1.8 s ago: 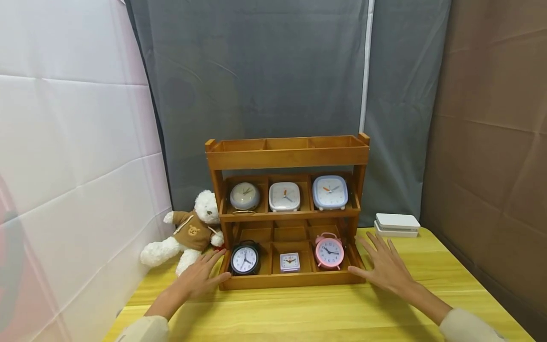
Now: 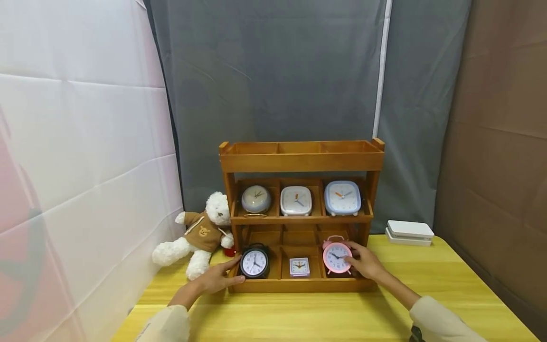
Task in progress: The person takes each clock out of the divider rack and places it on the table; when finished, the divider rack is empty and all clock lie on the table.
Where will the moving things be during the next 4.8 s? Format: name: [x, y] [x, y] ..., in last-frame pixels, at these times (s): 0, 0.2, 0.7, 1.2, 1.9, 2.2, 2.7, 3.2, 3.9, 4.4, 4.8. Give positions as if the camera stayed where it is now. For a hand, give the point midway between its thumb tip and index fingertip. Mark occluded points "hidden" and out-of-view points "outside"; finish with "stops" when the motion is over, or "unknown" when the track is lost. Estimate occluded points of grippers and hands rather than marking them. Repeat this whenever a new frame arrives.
pink twin-bell alarm clock: [338, 257] [340, 253] [354, 251] [377, 255] [393, 259] [390, 256] [385, 257] stops
right hand: [330, 250] [333, 247] [347, 244] [370, 247] [388, 248] [385, 247] [383, 249] [380, 249] [369, 248] [336, 255] [315, 255]

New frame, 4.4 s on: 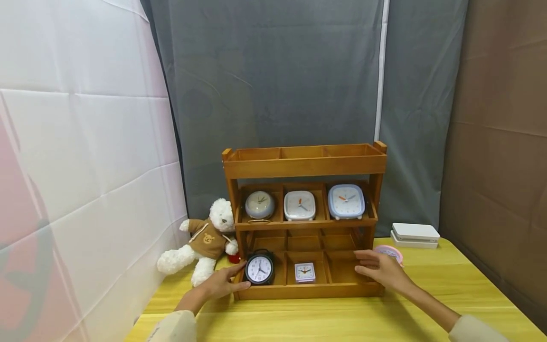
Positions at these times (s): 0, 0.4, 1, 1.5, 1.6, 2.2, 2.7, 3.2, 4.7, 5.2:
small lilac square clock: [305, 273] [305, 273] [305, 273] [304, 272] [304, 272] [301, 274] [300, 272] [316, 264] [413, 250] [416, 258]
right hand: [342, 259] [320, 260] [294, 267] [289, 275] [289, 274] [287, 276] [286, 272] [301, 263] [396, 253] [399, 258]

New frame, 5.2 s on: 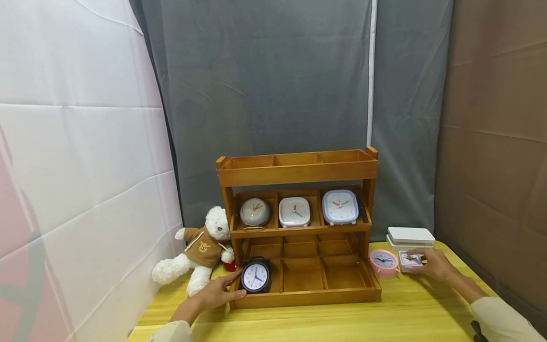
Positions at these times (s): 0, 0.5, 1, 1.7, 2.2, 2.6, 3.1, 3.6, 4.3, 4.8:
right hand: [395, 261] [393, 265] [395, 262] [368, 260] [339, 264] [311, 265] [279, 261] [256, 262] [249, 264] [251, 260]

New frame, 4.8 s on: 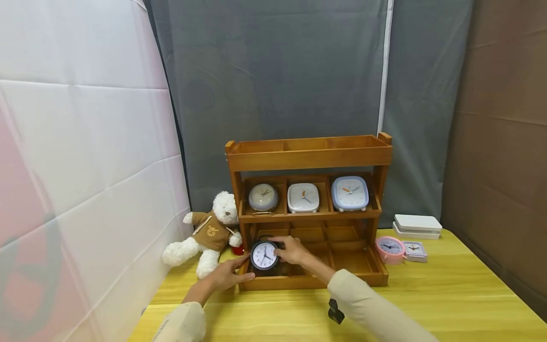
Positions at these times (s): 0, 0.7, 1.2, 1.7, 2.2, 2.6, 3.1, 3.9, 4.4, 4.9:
black round alarm clock: [264, 256] [282, 252] [307, 254] [339, 254] [370, 254] [389, 256] [409, 264] [407, 281] stops
right hand: [259, 246] [276, 241] [300, 241] [331, 242] [361, 242] [380, 244] [400, 250] [397, 266] [396, 265] [396, 261]

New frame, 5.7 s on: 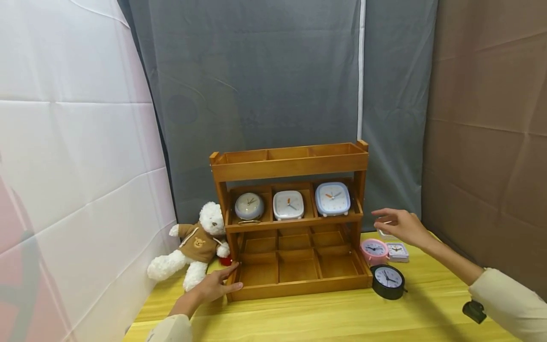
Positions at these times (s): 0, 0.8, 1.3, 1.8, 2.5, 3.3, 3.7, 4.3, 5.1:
light blue rounded square clock: [332, 199] [332, 199] [333, 198] [333, 198] [345, 195] [388, 222] [407, 241] [420, 264] [414, 262]
right hand: [360, 220] [329, 198] [319, 199] [319, 200] [332, 196] [374, 223] [393, 241] [407, 261] [401, 257]

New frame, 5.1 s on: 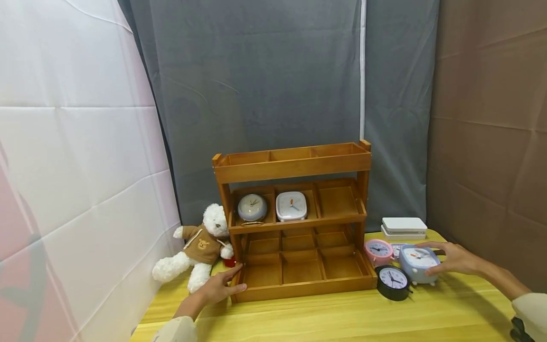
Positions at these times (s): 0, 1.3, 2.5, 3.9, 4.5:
right hand: [407, 258] [368, 233] [299, 206] [278, 198] [282, 196]

